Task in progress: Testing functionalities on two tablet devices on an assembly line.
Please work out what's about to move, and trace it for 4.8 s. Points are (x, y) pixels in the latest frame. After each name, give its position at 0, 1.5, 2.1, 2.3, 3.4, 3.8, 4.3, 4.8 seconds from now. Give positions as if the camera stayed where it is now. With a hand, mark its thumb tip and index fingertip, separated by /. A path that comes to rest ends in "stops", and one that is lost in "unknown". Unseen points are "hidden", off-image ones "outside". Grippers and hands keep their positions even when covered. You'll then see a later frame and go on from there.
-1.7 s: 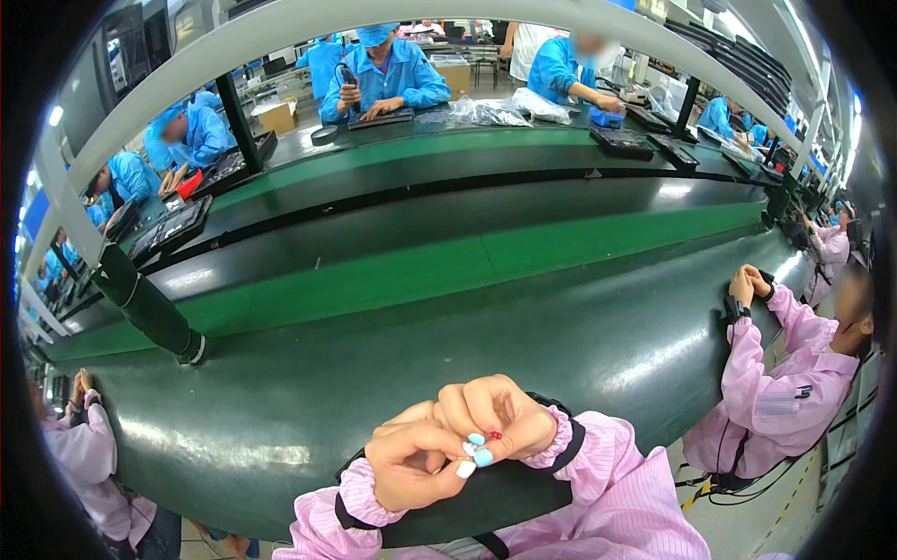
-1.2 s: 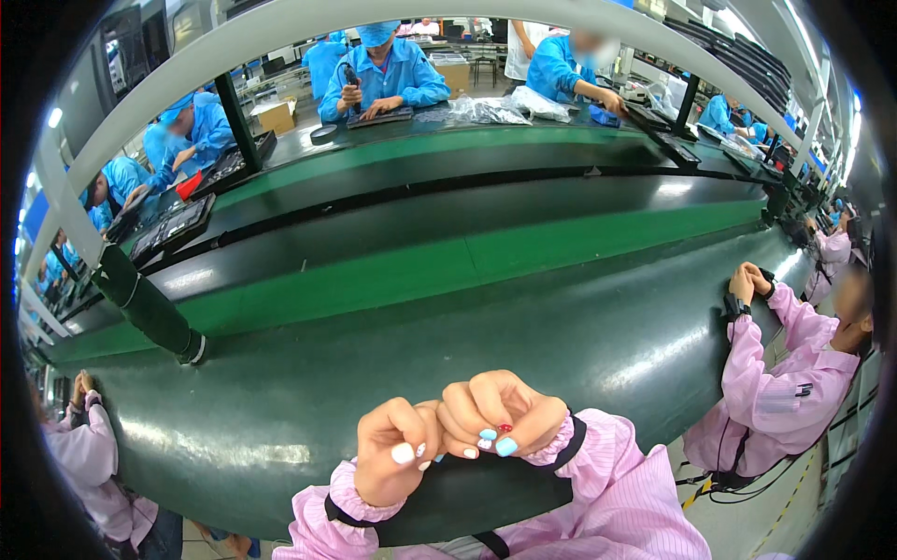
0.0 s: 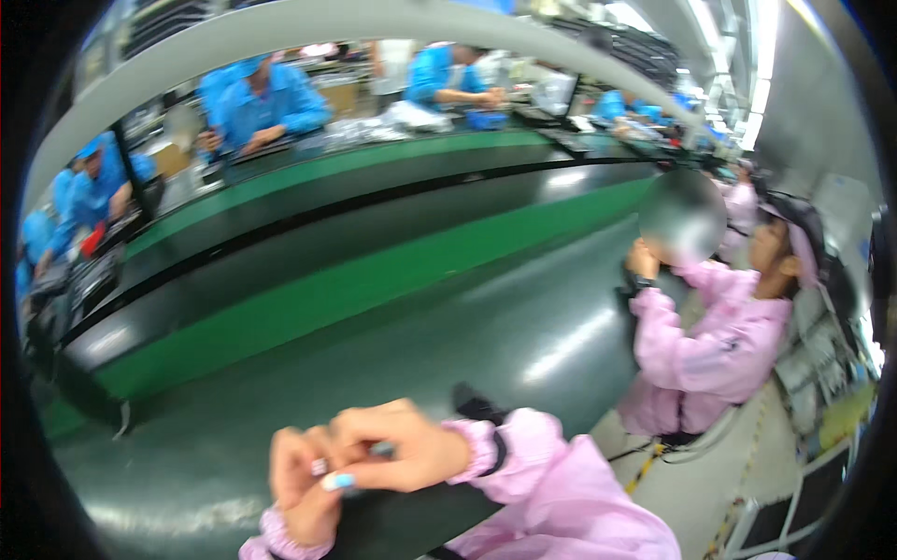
left hand: (340, 476)/(313, 462) (310, 437)/(298, 430) (333, 447)/(309, 446) (335, 448)/(311, 450) (354, 444)/(334, 478) (357, 435)/(342, 472) (392, 429)/(385, 436) (381, 433)/(373, 442)
right hand: (345, 480)/(364, 459) (327, 466)/(333, 451) (330, 472)/(334, 453) (328, 465)/(329, 454) (366, 463)/(363, 450) (369, 433)/(374, 424) (400, 463)/(378, 463) (693, 374)/(705, 360)

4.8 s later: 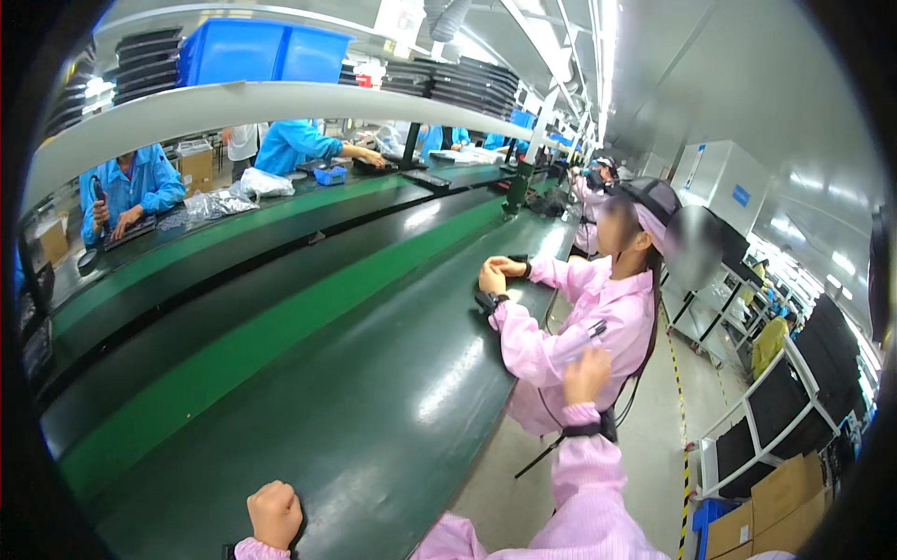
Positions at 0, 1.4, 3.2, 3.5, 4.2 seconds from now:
left hand: (289, 496)/(285, 505) (269, 486)/(266, 494) (266, 485)/(262, 493) (260, 484)/(253, 496) (260, 488)/(252, 500)
right hand: (570, 366)/(578, 349) (280, 474)/(281, 475) (548, 490)/(542, 480) unknown

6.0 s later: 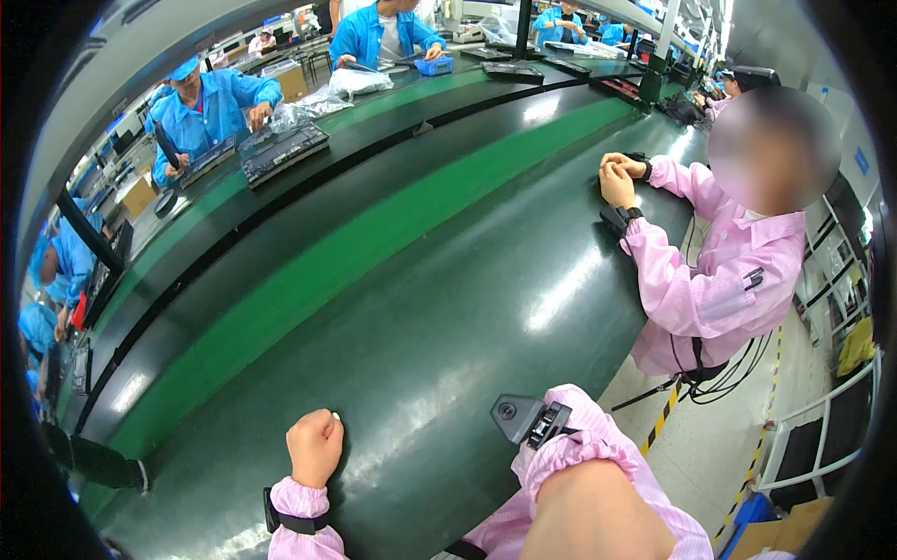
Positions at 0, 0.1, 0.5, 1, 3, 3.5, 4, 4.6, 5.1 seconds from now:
left hand: (335, 420)/(323, 433) (338, 418)/(326, 431) (335, 417)/(323, 432) (336, 418)/(325, 433) (326, 417)/(323, 413) (326, 418)/(320, 417) (315, 421)/(309, 418) (352, 396)/(346, 392) (359, 414)/(353, 414)

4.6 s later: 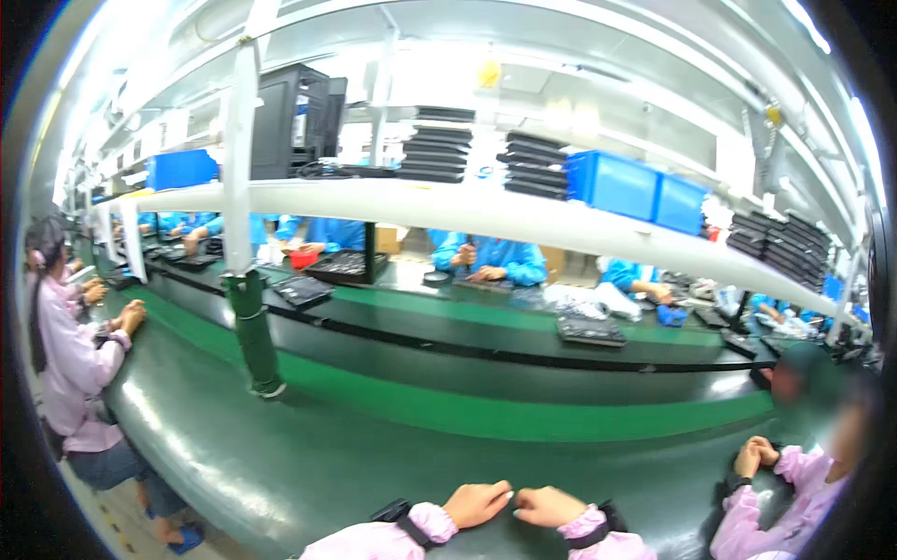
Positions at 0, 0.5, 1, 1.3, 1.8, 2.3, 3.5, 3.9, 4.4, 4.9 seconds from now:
left hand: (508, 496)/(504, 492) (502, 509)/(496, 507) (478, 500)/(477, 495) (468, 502)/(467, 498) (477, 506)/(474, 501) (484, 509)/(478, 508) (484, 510)/(478, 510) (491, 505)/(483, 505) (494, 510)/(489, 506) (500, 516)/(489, 509)
right hand: (518, 511)/(519, 504) (505, 513)/(507, 509) (487, 508)/(492, 505) (480, 514)/(483, 510) (490, 515)/(488, 510) (494, 516)/(492, 513) (504, 512)/(501, 509) (720, 422)/(734, 411) (518, 513)/(520, 506) (508, 520)/(505, 512)

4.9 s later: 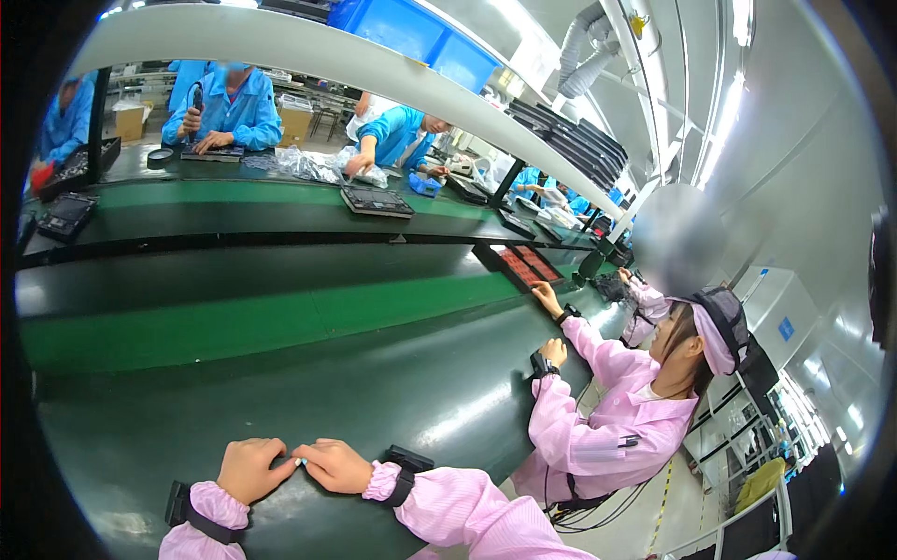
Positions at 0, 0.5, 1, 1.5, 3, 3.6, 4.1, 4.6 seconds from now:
left hand: (295, 465)/(279, 459) (296, 466)/(280, 462) (296, 467)/(280, 462) (295, 457)/(279, 454) (292, 483)/(278, 479) (288, 490)/(272, 488) (281, 484)/(269, 483) (260, 455)/(256, 453)
right hand: (306, 465)/(297, 457) (306, 465)/(300, 458) (307, 467)/(302, 461) (306, 457)/(304, 451) (306, 482)/(301, 477) (301, 488)/(297, 484) (318, 478)/(324, 472) (328, 455)/(330, 443)

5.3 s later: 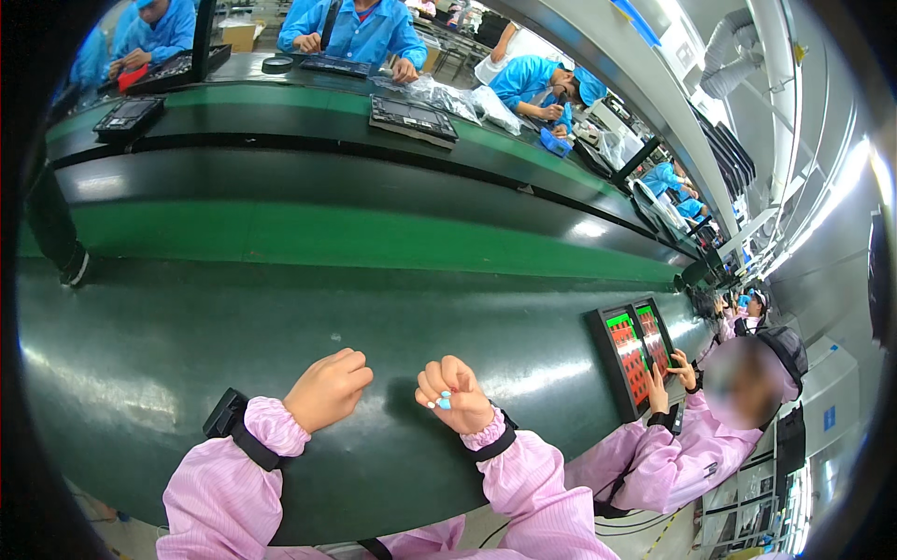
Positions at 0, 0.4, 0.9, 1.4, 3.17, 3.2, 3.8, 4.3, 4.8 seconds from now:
left hand: (357, 387)/(355, 385) (361, 384)/(361, 383) (366, 391)/(371, 385) (372, 419)/(373, 419) (332, 400)/(313, 410) (336, 404)/(315, 410) (330, 423)/(323, 413) (331, 401)/(313, 404) (334, 420)/(320, 409)
right hand: (447, 397)/(459, 388) (449, 396)/(458, 384) (448, 397)/(451, 387) (446, 420)/(447, 416) (434, 427)/(433, 429) (433, 427)/(432, 429) (434, 424)/(433, 426) (419, 424)/(414, 425) (410, 419)/(408, 419)

